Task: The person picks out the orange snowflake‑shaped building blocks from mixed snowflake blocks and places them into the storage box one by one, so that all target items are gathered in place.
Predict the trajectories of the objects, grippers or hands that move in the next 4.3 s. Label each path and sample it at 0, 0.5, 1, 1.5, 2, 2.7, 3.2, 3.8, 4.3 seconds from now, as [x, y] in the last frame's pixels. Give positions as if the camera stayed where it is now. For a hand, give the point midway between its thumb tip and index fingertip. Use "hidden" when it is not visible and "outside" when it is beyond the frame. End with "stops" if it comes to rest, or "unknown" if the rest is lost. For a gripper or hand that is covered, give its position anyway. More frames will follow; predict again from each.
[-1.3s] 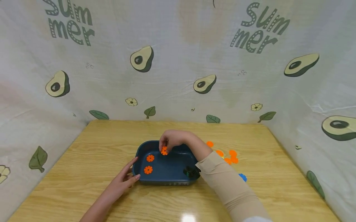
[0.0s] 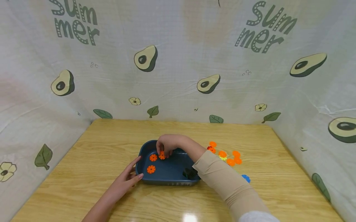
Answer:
right hand: [162, 157] [162, 158] [161, 160] [161, 160] [161, 160] [160, 160] [166, 157] [181, 157] [196, 154]

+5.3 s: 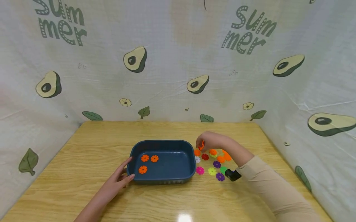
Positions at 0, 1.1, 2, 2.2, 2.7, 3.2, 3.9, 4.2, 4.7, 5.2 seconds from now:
orange snowflake block: [197, 152] [197, 153] [197, 154] [197, 154] [199, 155] [201, 153] [199, 151] [197, 151] [190, 149] [181, 149]
right hand: [201, 153] [197, 156] [198, 157] [199, 158] [201, 159] [202, 160] [200, 155] [199, 153] [189, 151] [180, 150]

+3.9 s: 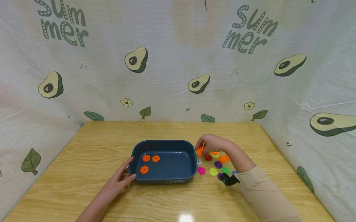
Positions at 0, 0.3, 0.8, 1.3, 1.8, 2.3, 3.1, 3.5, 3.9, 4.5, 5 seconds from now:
orange snowflake block: [200, 151] [199, 151] [191, 149] [182, 149] [173, 149] [165, 148] [157, 154] [155, 158] [154, 162] [154, 165] [153, 166]
right hand: [201, 155] [200, 153] [190, 150] [181, 150] [172, 149] [164, 149] [155, 155] [153, 158] [152, 161] [152, 163] [152, 164]

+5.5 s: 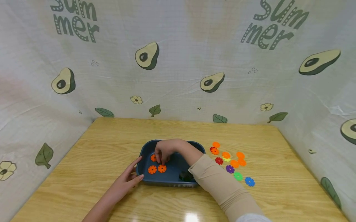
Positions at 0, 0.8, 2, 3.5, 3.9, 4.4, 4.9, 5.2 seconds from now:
right hand: [161, 166] [162, 166] [169, 156] [215, 151] [217, 152] stops

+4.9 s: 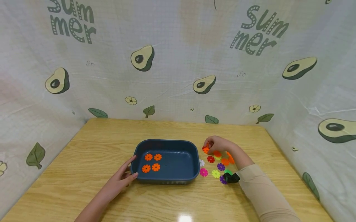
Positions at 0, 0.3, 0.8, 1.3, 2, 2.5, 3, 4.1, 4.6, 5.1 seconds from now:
orange snowflake block: [206, 149] [206, 150] [207, 150] [207, 149] [204, 144] [193, 145] [181, 146] [166, 147] [163, 150] [164, 152]
right hand: [208, 153] [208, 152] [209, 153] [208, 153] [204, 146] [193, 146] [180, 147] [167, 149] [164, 150] [165, 153]

